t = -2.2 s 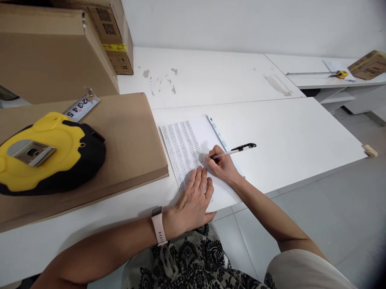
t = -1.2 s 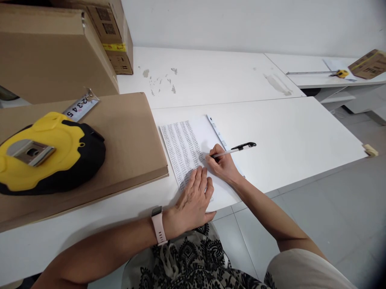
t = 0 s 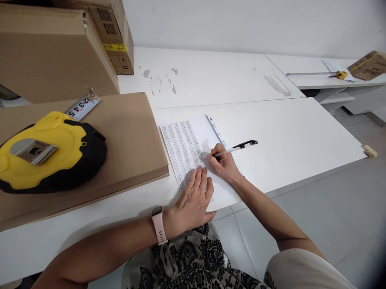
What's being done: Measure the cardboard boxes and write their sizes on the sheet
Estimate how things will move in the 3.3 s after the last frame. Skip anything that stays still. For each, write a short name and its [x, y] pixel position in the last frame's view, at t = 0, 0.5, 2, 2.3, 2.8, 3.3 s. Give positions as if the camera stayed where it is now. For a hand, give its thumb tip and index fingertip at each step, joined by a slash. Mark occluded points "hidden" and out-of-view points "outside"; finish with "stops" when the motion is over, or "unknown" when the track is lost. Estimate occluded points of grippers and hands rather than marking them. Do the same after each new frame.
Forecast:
yellow and black tape measure: [52, 153] [52, 153] [63, 173] [48, 196] outside outside
black and clear pen: [233, 149] [233, 149] [211, 180] stops
right hand: [207, 156]/[213, 159] [208, 156]/[213, 158] [224, 151]/[214, 144] [192, 166]/[173, 191] [159, 115]/[176, 135] [143, 130]/[157, 135]

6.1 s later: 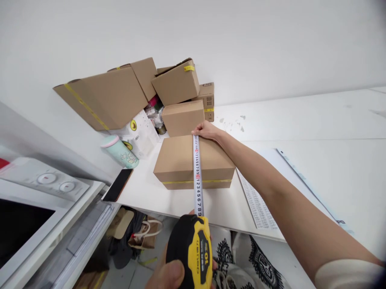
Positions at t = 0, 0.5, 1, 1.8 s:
yellow and black tape measure: [190, 251] [192, 254] [168, 221] [135, 175]
right hand: [190, 134]/[197, 136] [190, 134]/[197, 136] [237, 147]/[233, 143] [219, 192]/[218, 175]

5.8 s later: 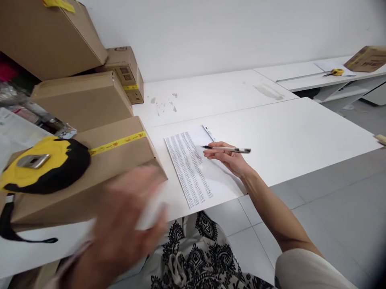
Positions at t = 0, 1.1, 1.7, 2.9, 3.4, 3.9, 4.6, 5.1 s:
left hand: [176, 213]/[185, 192] [221, 204]/[211, 173] stops
right hand: [212, 152]/[208, 149] [200, 156]/[205, 157] [202, 159]/[208, 161] stops

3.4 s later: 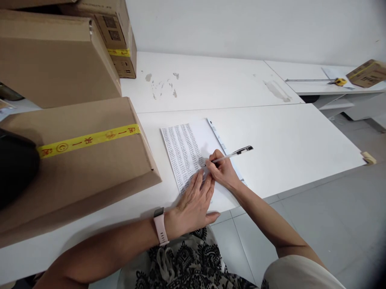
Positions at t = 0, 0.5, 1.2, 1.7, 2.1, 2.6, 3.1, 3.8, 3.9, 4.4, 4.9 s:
yellow and black tape measure: [14, 166] [14, 166] [14, 166] [14, 166] [14, 166] [14, 166] [14, 166] [14, 166] [14, 166] [14, 166] outside
black and clear pen: [229, 156] [230, 156] [230, 156] [231, 156] [231, 155] [232, 154] [232, 155] [232, 154] [239, 157] [218, 187] [218, 187]
right hand: [205, 162]/[212, 164] [206, 160]/[212, 163] [207, 160]/[212, 164] [207, 160]/[213, 163] [207, 160]/[212, 163] [208, 160]/[213, 163] [208, 159]/[214, 162] [209, 158]/[215, 162] [211, 155]/[216, 158] [220, 154]/[211, 142] [220, 159]/[215, 149]

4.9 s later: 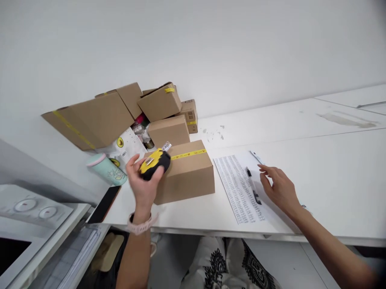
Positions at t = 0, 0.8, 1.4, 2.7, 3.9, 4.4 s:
yellow and black tape measure: [155, 164] [116, 182] [173, 171] [122, 189] [124, 185] [133, 261]
cardboard box with yellow tape: [180, 171] [189, 176] [189, 190] stops
left hand: [159, 167]/[139, 154] [89, 187]/[109, 175] [167, 158]/[173, 159] [114, 179]/[120, 180] [116, 175]/[118, 178] [97, 243]/[130, 208]
right hand: [263, 174]/[257, 167] [222, 170]/[219, 161] [207, 161]/[209, 171] [212, 168]/[211, 167] [210, 169]/[210, 168] [217, 152]/[212, 148]

